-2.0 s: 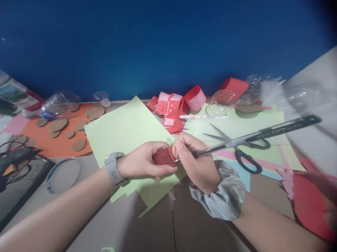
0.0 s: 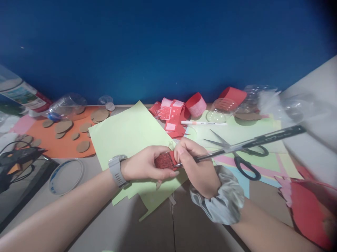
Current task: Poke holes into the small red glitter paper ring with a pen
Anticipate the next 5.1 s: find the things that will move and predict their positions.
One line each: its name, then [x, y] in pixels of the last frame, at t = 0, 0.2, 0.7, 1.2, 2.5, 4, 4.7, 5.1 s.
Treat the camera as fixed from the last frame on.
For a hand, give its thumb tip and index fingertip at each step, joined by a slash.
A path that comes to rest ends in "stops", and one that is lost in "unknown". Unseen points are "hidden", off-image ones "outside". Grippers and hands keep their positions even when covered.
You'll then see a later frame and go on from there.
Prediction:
small red patterned paper ring: [166, 160] [166, 160] [167, 160] [176, 161] [171, 163] [174, 161] [171, 161] [170, 161]
black pen: [241, 147] [240, 146] [235, 143] [262, 160] [240, 152] [246, 154] stops
left hand: [179, 176]/[172, 167] [179, 176]/[172, 167] [179, 174]/[171, 166] [178, 162]/[176, 169] [178, 165]/[173, 174] [178, 163]/[173, 174] [179, 163]/[171, 173] [178, 163]/[170, 174]
right hand: [178, 148]/[183, 161] [179, 147]/[184, 161] [181, 141]/[185, 156] [200, 135]/[193, 152] [180, 141]/[187, 155] stops

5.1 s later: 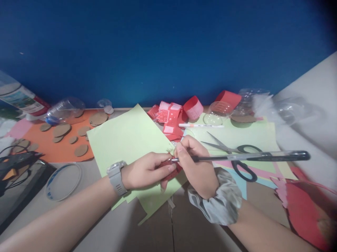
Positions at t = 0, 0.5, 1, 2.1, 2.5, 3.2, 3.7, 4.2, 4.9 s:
left hand: [176, 166]/[169, 177] [176, 166]/[170, 177] [176, 166]/[169, 178] [177, 167]/[170, 177] [178, 177]/[175, 176] stops

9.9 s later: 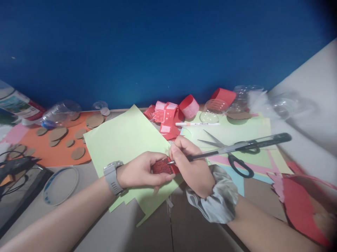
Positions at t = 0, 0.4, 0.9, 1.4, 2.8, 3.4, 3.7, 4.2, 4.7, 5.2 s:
black pen: [231, 149] [232, 150] [231, 150] [233, 150] [234, 153] [236, 155] [236, 155] [233, 153] stops
left hand: [174, 178]/[171, 175] [174, 178]/[172, 174] [174, 178]/[172, 174] [174, 178]/[173, 174] [172, 174]/[164, 172] stops

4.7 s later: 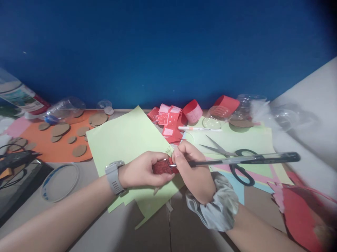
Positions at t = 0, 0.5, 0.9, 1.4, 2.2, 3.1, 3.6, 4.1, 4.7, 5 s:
black pen: [235, 161] [234, 161] [235, 161] [235, 162] [237, 162] [231, 162] [229, 162] [231, 160] [236, 159] [236, 159]
left hand: [173, 178]/[166, 176] [174, 178]/[168, 175] [173, 177]/[167, 175] [174, 178]/[170, 175] [174, 178]/[167, 175] [170, 179]/[165, 175] [166, 181]/[165, 175] [168, 179]/[167, 175] [173, 178]/[166, 175] [172, 178]/[168, 175]

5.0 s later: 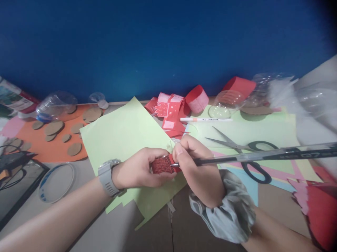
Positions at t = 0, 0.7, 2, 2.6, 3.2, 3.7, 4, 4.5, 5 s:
black pen: [255, 157] [256, 159] [257, 154] [258, 155] [261, 158] [261, 160] [259, 160] stops
left hand: [173, 178]/[169, 175] [172, 178]/[168, 175] [173, 177]/[167, 174] [174, 177]/[167, 174] [176, 175]/[167, 172] [170, 174]/[163, 170] stops

